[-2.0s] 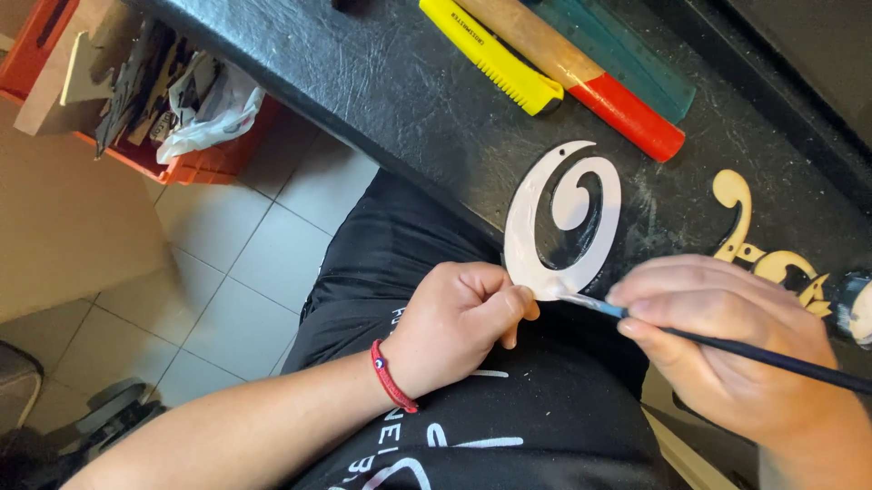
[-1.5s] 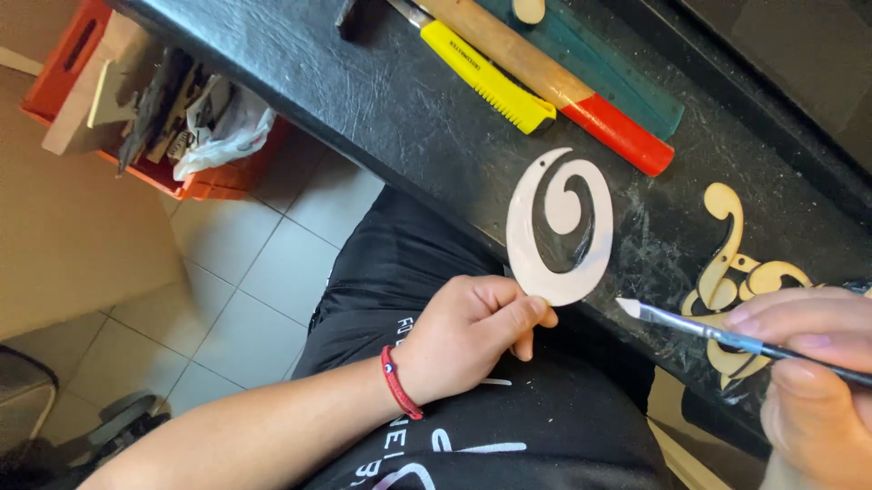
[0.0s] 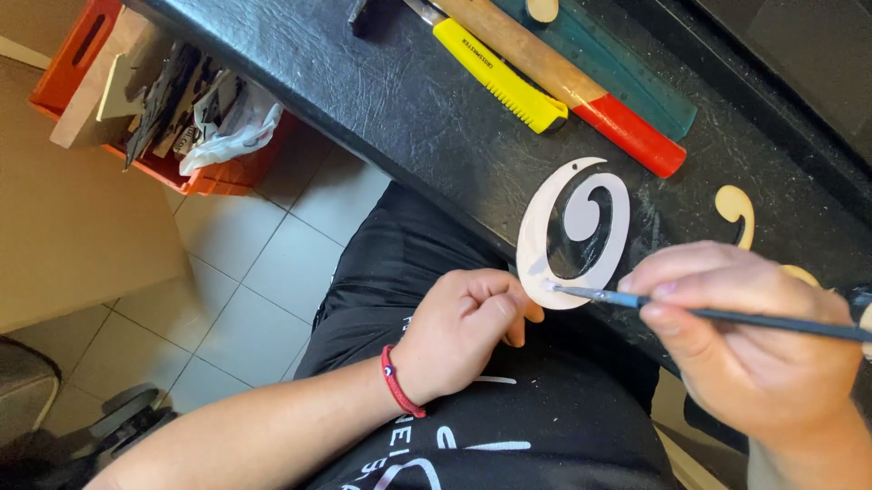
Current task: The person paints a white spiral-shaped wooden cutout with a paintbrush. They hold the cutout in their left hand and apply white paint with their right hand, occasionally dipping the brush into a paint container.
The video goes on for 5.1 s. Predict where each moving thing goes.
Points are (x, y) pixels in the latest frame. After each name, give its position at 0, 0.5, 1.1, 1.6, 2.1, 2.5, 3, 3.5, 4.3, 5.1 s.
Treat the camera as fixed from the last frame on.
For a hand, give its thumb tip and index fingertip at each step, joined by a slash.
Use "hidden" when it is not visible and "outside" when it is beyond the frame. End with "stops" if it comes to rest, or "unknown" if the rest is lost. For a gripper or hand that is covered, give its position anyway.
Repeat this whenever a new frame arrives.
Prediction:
white spiral wooden cutout: (572, 233) (573, 233) (568, 224) (546, 209) (530, 213) (529, 214) (528, 241) (545, 254) stops
dark-handled paintbrush: (711, 314) (704, 352) (802, 255) (773, 237) (735, 210) (725, 243) (700, 221) (724, 246) (709, 230) (743, 208)
left hand: (514, 305)/(540, 324) (506, 286)/(530, 314) (496, 289)/(524, 290) (467, 280)/(484, 255) (498, 299)/(509, 274) (477, 291)/(489, 249) (479, 260)/(503, 253) (496, 282)/(527, 280) (500, 278)/(525, 277) (496, 277)/(519, 282)
right hand: (651, 307)/(669, 291) (626, 339)/(636, 326) (866, 256)/(847, 244) (821, 229)/(799, 218) (703, 212)/(692, 218) (758, 228)/(744, 225) (691, 222)/(678, 225) (690, 243)/(710, 238) (636, 202)/(645, 206) (646, 209)/(665, 204)

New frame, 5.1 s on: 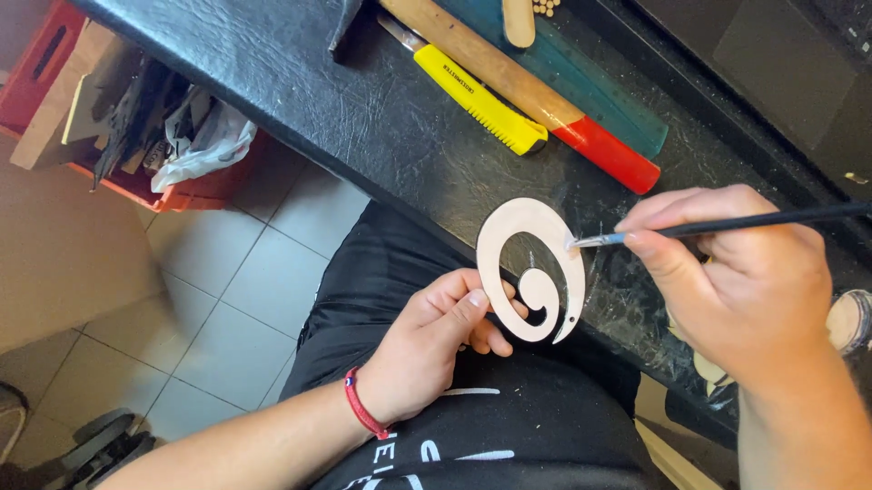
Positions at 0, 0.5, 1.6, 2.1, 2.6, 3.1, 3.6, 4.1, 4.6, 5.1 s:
dark-handled paintbrush: (722, 226) (711, 217) (697, 218) (678, 230) (667, 287) (675, 245) (665, 242) (669, 267) (690, 253) (695, 264)
right hand: (631, 227)/(649, 221) (627, 211)/(661, 208) (599, 213)/(620, 212) (576, 230)/(596, 220) (556, 259)/(566, 253) (578, 217)/(597, 213) (562, 230)/(589, 228) (564, 243)/(588, 243) (602, 229)/(633, 234) (608, 240)/(633, 246)

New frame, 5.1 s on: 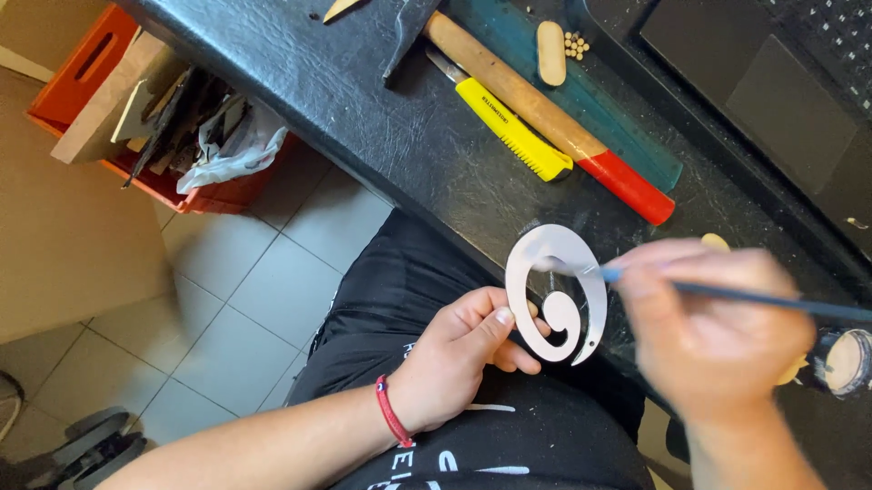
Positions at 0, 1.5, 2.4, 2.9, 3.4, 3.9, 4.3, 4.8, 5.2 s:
white spiral wooden cutout: (556, 294) hidden hidden (591, 320) (558, 316) stops
dark-handled paintbrush: (708, 291) outside outside (848, 369) (761, 328) (750, 317) (745, 309) (742, 302) (735, 312)
right hand: (629, 265)/(651, 271) outside outside (808, 343)/(828, 349) (676, 299)/(691, 301) (661, 288)/(676, 290) (649, 286)/(661, 284) (644, 281)/(646, 277) (628, 289)/(635, 292)

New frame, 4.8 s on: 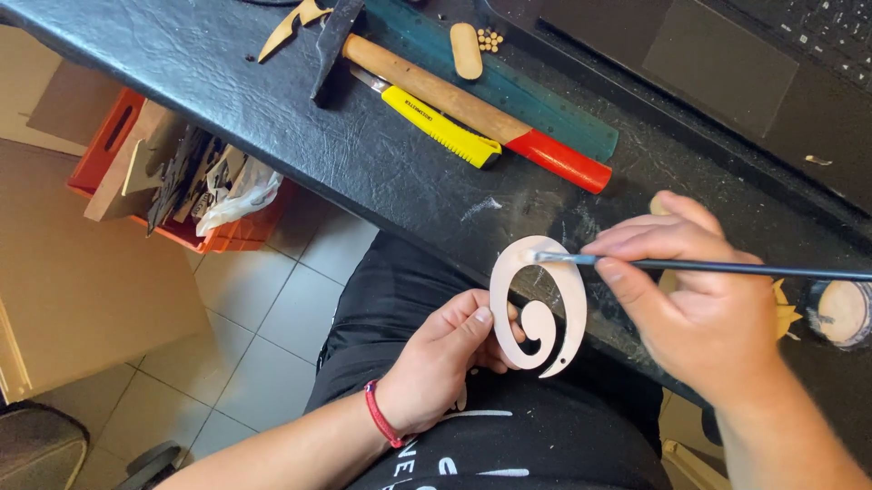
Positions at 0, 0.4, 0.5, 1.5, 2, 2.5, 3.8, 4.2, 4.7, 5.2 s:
dark-handled paintbrush: (706, 267) (697, 279) (699, 268) (703, 281) (707, 286) (712, 280) (683, 273) (692, 253) (694, 248) (714, 250)
right hand: (606, 260)/(608, 255) (590, 270)/(596, 271) (606, 258)/(614, 257) (617, 267)/(625, 273) (624, 273)/(637, 275) (619, 268)/(630, 272) (575, 266)/(588, 270) (587, 236)/(595, 244) (590, 233)/(600, 239) (610, 240)/(618, 241)

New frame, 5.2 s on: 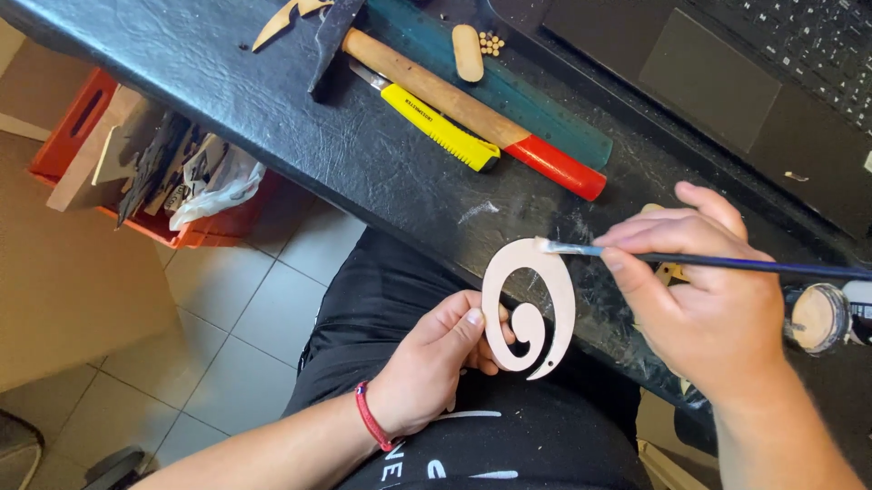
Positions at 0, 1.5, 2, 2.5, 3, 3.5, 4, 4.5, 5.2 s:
dark-handled paintbrush: (708, 261) (716, 271) (724, 276) (731, 299) (732, 289) (715, 272) (729, 333) (727, 345) (724, 347)
right hand: (607, 248)/(616, 249) (604, 245)/(614, 258) (616, 256)/(633, 264) (630, 282)/(643, 290) (638, 290)/(653, 291) (613, 253)/(635, 258) (641, 313)/(654, 323) (631, 317)/(648, 319) (633, 324)/(650, 330)

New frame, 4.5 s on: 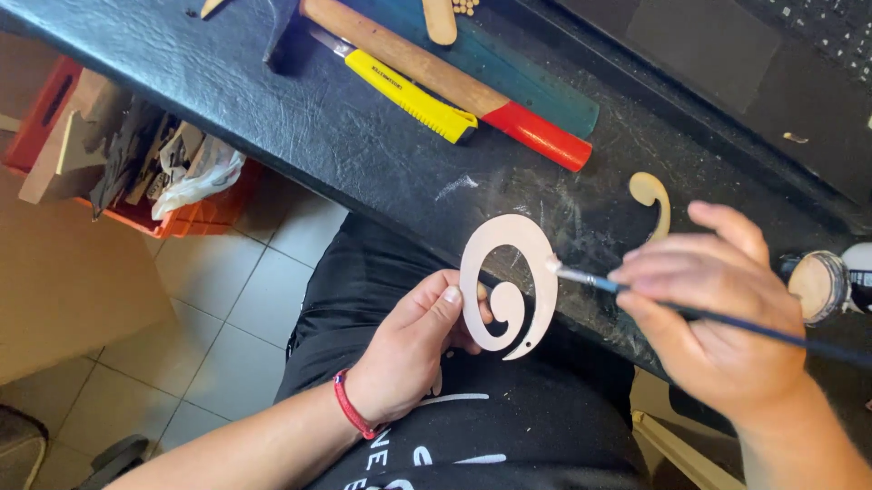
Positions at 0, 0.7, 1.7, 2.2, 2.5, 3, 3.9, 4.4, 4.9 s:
dark-handled paintbrush: (715, 317) (711, 319) (704, 377) (698, 344) (688, 412) (717, 350) (702, 278) (708, 388) (678, 449)
right hand: (615, 291)/(632, 293) (617, 298)/(635, 304) (623, 346)/(638, 353) (589, 295)/(609, 303) (594, 362)/(614, 368) (650, 324)/(668, 329) (584, 260)/(601, 264) (596, 339)/(615, 346) (600, 404)/(623, 407)

